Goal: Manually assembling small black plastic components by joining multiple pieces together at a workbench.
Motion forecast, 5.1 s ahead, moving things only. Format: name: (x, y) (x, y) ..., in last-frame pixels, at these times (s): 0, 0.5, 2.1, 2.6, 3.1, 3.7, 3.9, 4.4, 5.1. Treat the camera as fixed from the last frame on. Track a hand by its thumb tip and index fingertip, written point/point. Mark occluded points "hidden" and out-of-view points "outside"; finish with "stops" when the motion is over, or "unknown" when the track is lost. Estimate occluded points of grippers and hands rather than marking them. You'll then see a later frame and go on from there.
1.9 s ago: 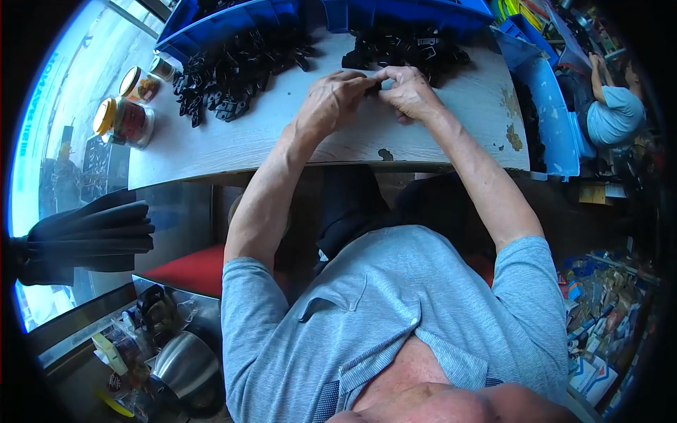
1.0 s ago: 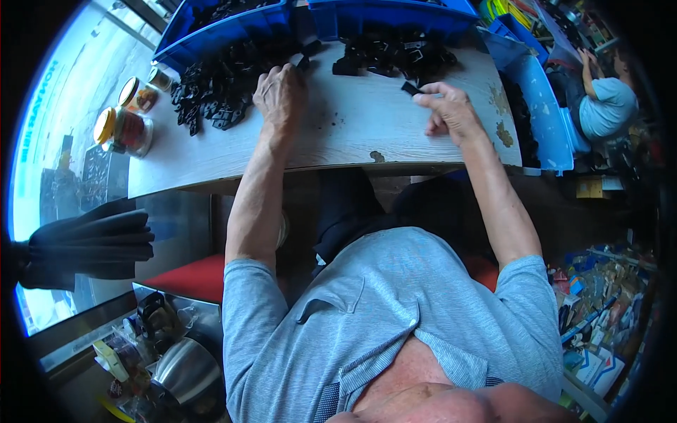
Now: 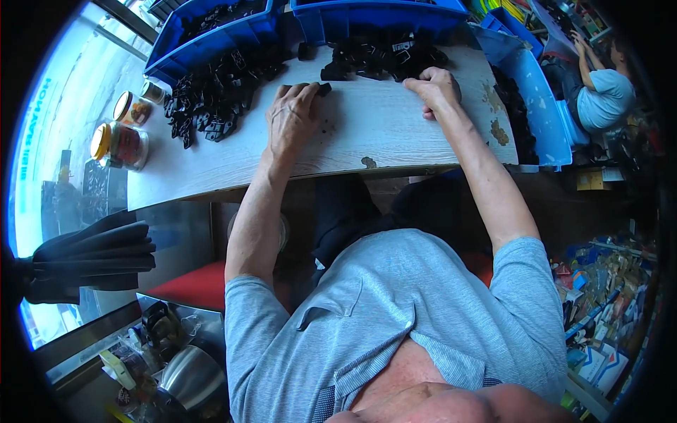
black plastic clip: hidden (410, 99) (397, 107) (442, 83) (493, 87) stops
small black plastic insert: (306, 51) (306, 51) (306, 51) (306, 51) (306, 51) (302, 60) (337, 90) (394, 103) hidden
black plastic clip: hidden hidden hidden hidden (421, 83) (420, 84) (405, 98) (404, 106) (403, 107)
left hand: (316, 98)/(316, 84) (380, 108)/(386, 91) (376, 118)/(391, 103) (301, 56)/(300, 50) (307, 76)/(300, 69) (304, 65)/(298, 54) (350, 87)/(345, 73) (390, 108)/(397, 96) (383, 120)/(402, 102)
right hand: (404, 81)/(419, 83) (418, 98)/(422, 107) (393, 114)/(388, 101) (442, 92)/(448, 88) (430, 86)/(440, 78) (420, 93)/(427, 85) (410, 106)/(414, 97) (402, 115)/(403, 104) (402, 116)/(399, 103)

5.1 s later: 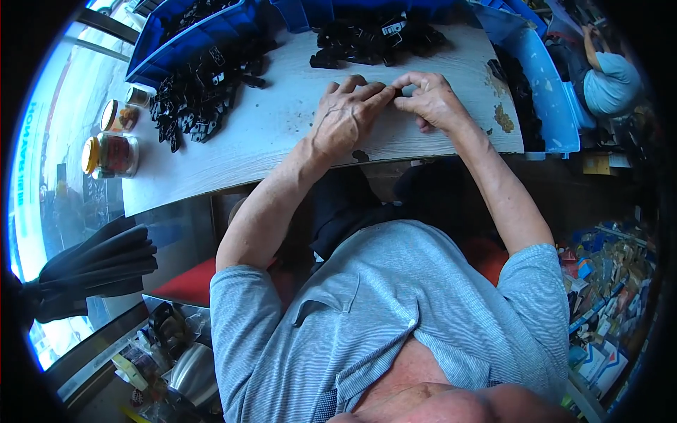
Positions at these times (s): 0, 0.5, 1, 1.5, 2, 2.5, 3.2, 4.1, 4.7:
small black plastic insert: (254, 81) (278, 80) (301, 80) (316, 79) (315, 80) (314, 83) (369, 82) hidden hidden
black plastic clip: hidden hidden hidden hidden (444, 52) (411, 71) (394, 84) (395, 87) hidden
left hand: (376, 107)/(396, 87) (270, 79)/(259, 69) (299, 93)/(298, 80) (310, 92)/(311, 77) (308, 91)/(308, 77) (310, 91)/(309, 77) (360, 88)/(364, 72) (351, 83)/(355, 63) (275, 65)/(270, 53)
right hand: (397, 102)/(394, 88) (412, 86)/(418, 83) (467, 52)/(475, 51) (432, 47)/(439, 34) (450, 59)/(449, 62) (430, 76)/(438, 75) (400, 94)/(402, 84) (398, 95)/(402, 84) (475, 57)/(484, 53)

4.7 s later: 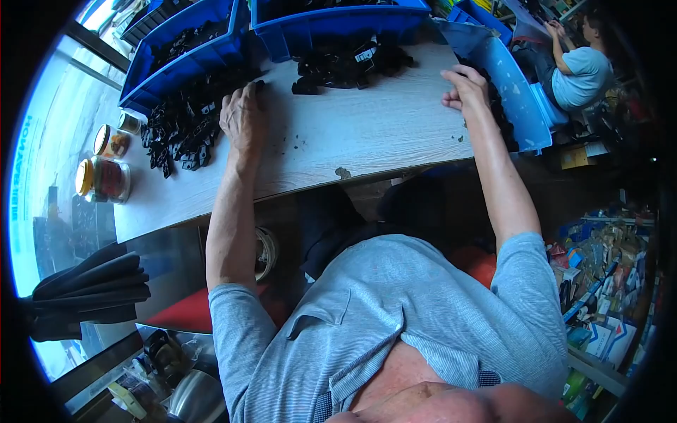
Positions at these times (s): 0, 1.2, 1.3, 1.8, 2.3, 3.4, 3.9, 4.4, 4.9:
small black plastic insert: (259, 86) (288, 98) (300, 105) (315, 112) (382, 103) hidden hidden hidden hidden
black plastic clip: hidden (405, 78) (405, 78) (402, 86) (390, 101) (393, 105) (384, 103) (413, 77) hidden
left hand: (260, 93)/(255, 82) (282, 105)/(283, 94) (293, 112)/(294, 102) (311, 121)/(313, 106) (374, 107)/(382, 93) (371, 118)/(383, 99) (208, 120)/(207, 108) (291, 126)/(296, 107) (295, 130)/(308, 109)
right hand: (443, 72)/(452, 67) (411, 89)/(411, 70) (413, 88)/(409, 63) (403, 94)/(405, 82) (390, 113)/(386, 100) (388, 112)/(385, 103) (383, 110)/(387, 99) (411, 83)/(417, 79) (401, 80)/(405, 62)

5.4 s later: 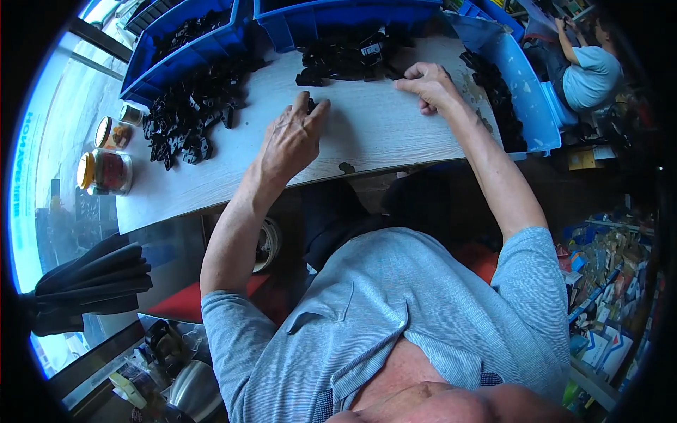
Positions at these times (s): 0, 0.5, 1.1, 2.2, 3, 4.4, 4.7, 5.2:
small black plastic insert: (311, 105) (322, 116) (353, 94) hidden hidden hidden hidden hidden
black plastic clip: (394, 73) (383, 88) (374, 97) (384, 99) hidden hidden hidden hidden
small black plastic insert: hidden hidden hidden hidden hidden (294, 119) (315, 122) (383, 106)
left hand: (304, 123)/(319, 105) (308, 124)/(317, 107) (350, 103)/(349, 86) (368, 114)/(379, 92) (242, 128)/(250, 110) (292, 127)/(289, 118) (306, 130)/(309, 120) (372, 103)/(382, 92)
right hand: (395, 82)/(406, 78) (395, 98)/(398, 83) (378, 106)/(379, 88) (387, 108)/(380, 94) (448, 61)/(454, 61) (409, 87)/(414, 87) (404, 95)/(407, 80) (396, 112)/(390, 98)

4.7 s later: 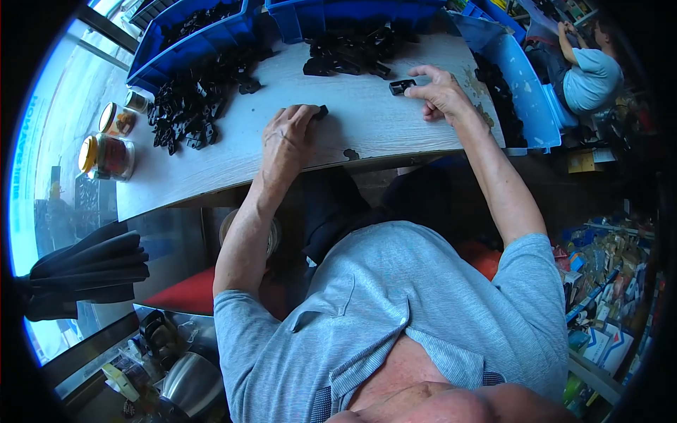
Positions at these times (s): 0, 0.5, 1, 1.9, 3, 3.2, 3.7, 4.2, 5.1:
small black plastic insert: (320, 111) (387, 97) hidden hidden hidden hidden hidden hidden hidden
black plastic clip: (402, 87) (393, 95) (393, 97) (402, 89) (470, 72) stops
small black plastic insert: hidden hidden hidden hidden (314, 95) (345, 86) (377, 86) hidden hidden
black plastic clip: hidden hidden hidden hidden (374, 70) (370, 85) (384, 85) (372, 90) (376, 92)
left hand: (312, 119)/(315, 108) (377, 94)/(387, 84) (373, 106)/(393, 91) (261, 87)/(262, 71) (315, 102)/(310, 95) (342, 95)/(338, 82) (368, 91)/(377, 80) (357, 92)/(368, 83) (359, 104)/(370, 89)
right hand: (408, 88)/(411, 75) (400, 104)/(394, 91) (401, 106)/(392, 93) (407, 97)/(410, 89) (372, 80)/(386, 82) (370, 92)/(382, 94) (387, 94)/(377, 79) (382, 96)/(377, 81) (379, 99)/(375, 86)

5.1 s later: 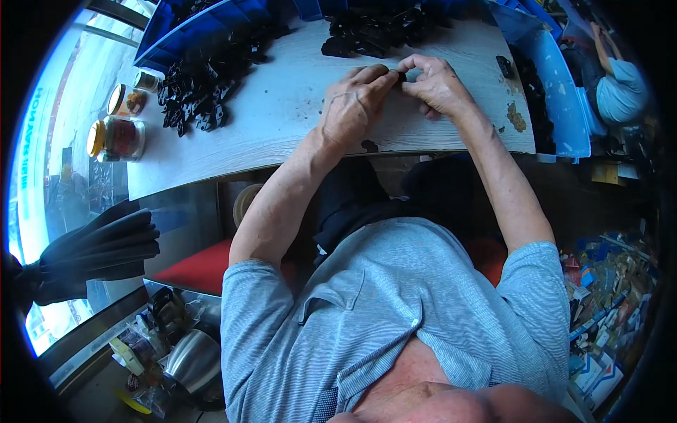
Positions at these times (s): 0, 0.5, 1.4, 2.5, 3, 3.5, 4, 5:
black plastic clip: hidden hidden (354, 59) (370, 64) (371, 70) (372, 74) (379, 69) (457, 47)
left hand: (381, 89)/(394, 74) (344, 57)/(346, 41) (272, 71)/(274, 53) (354, 71)/(363, 55) (353, 73)/(364, 59) (353, 81)/(370, 64) (353, 85)/(374, 63) (281, 79)/(276, 67)
right hand: (404, 85)/(400, 70) (397, 86)/(402, 72) (490, 60)/(492, 63) (374, 72)/(371, 53) (376, 79)/(372, 60) (377, 80)/(370, 63) (378, 79)/(371, 64) (456, 54)/(463, 54)

